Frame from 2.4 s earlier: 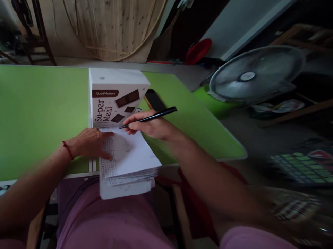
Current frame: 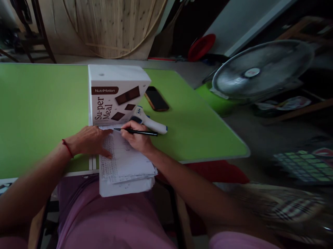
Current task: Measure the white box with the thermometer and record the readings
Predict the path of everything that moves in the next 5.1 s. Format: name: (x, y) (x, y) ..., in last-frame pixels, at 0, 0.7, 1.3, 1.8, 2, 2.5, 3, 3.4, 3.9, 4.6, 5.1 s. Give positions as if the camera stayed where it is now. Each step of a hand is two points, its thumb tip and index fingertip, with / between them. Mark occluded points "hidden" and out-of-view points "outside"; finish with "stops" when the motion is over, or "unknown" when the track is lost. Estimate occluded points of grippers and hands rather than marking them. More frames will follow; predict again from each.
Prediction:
black pen: (136, 131) (136, 131) (136, 131) (137, 131) (136, 131) (139, 130) (138, 131) (138, 131) (137, 131) (138, 131) (144, 142)
left hand: (110, 155)/(111, 133) (110, 156)/(111, 134) (110, 156)/(111, 135) (110, 155)/(111, 135) (110, 155)/(111, 134) (110, 156)/(110, 135) (110, 156)/(111, 134) (110, 156)/(111, 134) (110, 155)/(111, 134) (110, 156)/(111, 134) (106, 112)/(97, 108)
right hand: (120, 130)/(122, 132) (120, 131)/(121, 132) (121, 130)/(122, 131) (121, 129)/(123, 131) (121, 129)/(123, 131) (123, 129)/(124, 130) (122, 130)/(124, 131) (123, 129)/(124, 131) (122, 129)/(123, 131) (122, 129)/(123, 130) (138, 132)/(129, 130)

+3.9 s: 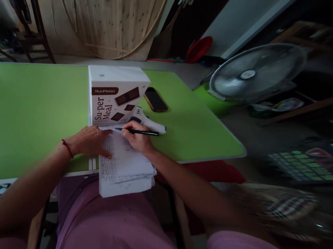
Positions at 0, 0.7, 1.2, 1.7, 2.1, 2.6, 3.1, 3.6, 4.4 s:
black pen: (137, 131) (137, 131) (144, 143) (142, 156) stops
white and blue infrared thermometer: (148, 123) (148, 123) (148, 123) (144, 120) (150, 112) (149, 124) (139, 112) (135, 113) (134, 113)
left hand: (109, 156)/(111, 134) (109, 156)/(110, 134) (105, 113)/(97, 108) (104, 120)/(95, 101) (105, 110)/(98, 105) (110, 117)/(107, 115) stops
right hand: (122, 130)/(123, 131) (121, 129)/(122, 131) (137, 132)/(128, 130) (148, 125)/(144, 116) (144, 119)/(148, 114) (144, 128)/(136, 124) (132, 115)/(129, 116) (128, 112)/(125, 118) (126, 114)/(124, 119)

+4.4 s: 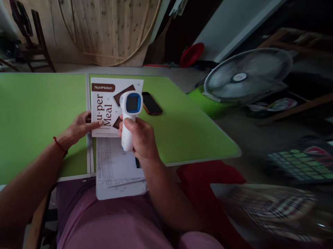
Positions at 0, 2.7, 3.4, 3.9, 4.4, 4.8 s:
white Super Meal box: (116, 107) (114, 99) stops
black pen: (137, 160) (137, 160) (137, 160) (137, 160) (135, 142) (135, 132)
white and blue infrared thermometer: (129, 118) (147, 127) stops
right hand: (122, 118)/(120, 124) (157, 132)/(153, 131) (157, 132)/(153, 131) (132, 138)/(133, 132) (133, 134)/(132, 124) (121, 131)/(119, 132)

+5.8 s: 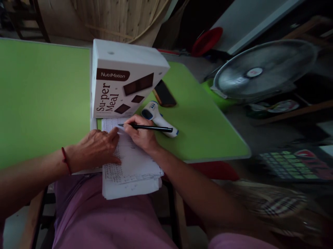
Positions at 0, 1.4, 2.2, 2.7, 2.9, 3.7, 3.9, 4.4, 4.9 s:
black pen: (146, 127) (147, 127) (148, 127) (149, 127) (149, 127) (148, 127) (147, 127) (151, 140) (144, 140)
left hand: (116, 160)/(111, 143) (116, 160)/(113, 141) (116, 159)/(113, 141) (114, 159)/(113, 142) (114, 159)/(113, 142) (115, 158)/(113, 141) (115, 159)/(113, 142) (105, 105)/(102, 106) (106, 110)/(98, 80)
right hand: (124, 124)/(125, 127) (126, 123)/(127, 127) (128, 123)/(129, 127) (129, 123)/(130, 127) (128, 124)/(130, 127) (127, 124)/(128, 127) (127, 123)/(128, 127) (143, 125)/(133, 121) (139, 140)/(132, 129)

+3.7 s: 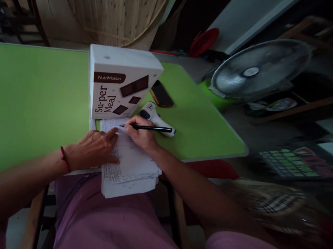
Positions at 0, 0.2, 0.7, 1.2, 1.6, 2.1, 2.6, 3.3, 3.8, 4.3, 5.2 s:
white Super Meal box: (122, 82) (122, 82) (122, 82) (120, 85) (119, 84) (121, 90) (121, 89) (120, 87) (120, 88) (120, 87) (121, 90)
black pen: (146, 127) (145, 127) (150, 140) (143, 140) (146, 137) stops
white and blue infrared thermometer: (156, 119) (156, 119) (156, 119) (156, 119) (156, 119) (156, 119) (152, 116) (130, 128) (128, 128) (128, 128) (163, 114)
left hand: (114, 158)/(112, 142) (114, 159)/(112, 143) (103, 107)/(101, 108) (104, 111)/(96, 82) (107, 112)/(96, 92) (110, 114)/(98, 99) (111, 112)/(105, 101) (110, 109)/(105, 105) (110, 110)/(105, 105) (109, 110)/(104, 105) (106, 115)/(100, 101)
right hand: (125, 124)/(127, 128) (125, 124)/(127, 128) (141, 125)/(131, 122) (137, 140)/(130, 130) (121, 154)/(119, 137) (121, 151)/(121, 136) (146, 123)/(149, 117) (125, 129)/(120, 131) (123, 130)/(118, 132) (122, 130)/(117, 132) (151, 116)/(152, 119)

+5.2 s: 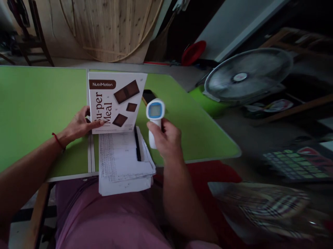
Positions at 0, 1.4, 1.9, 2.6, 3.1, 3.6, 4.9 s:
white Super Meal box: (116, 102) (110, 94) (109, 92) (114, 95) stops
black pen: (137, 143) (137, 143) (137, 143) (137, 143) (159, 136) (143, 129) (141, 130)
left hand: (103, 124)/(98, 112) (101, 118)/(96, 106) (103, 121)/(95, 102) (108, 149)/(109, 134) (107, 156)/(106, 138) (113, 154)/(110, 136) (111, 152)/(110, 137)

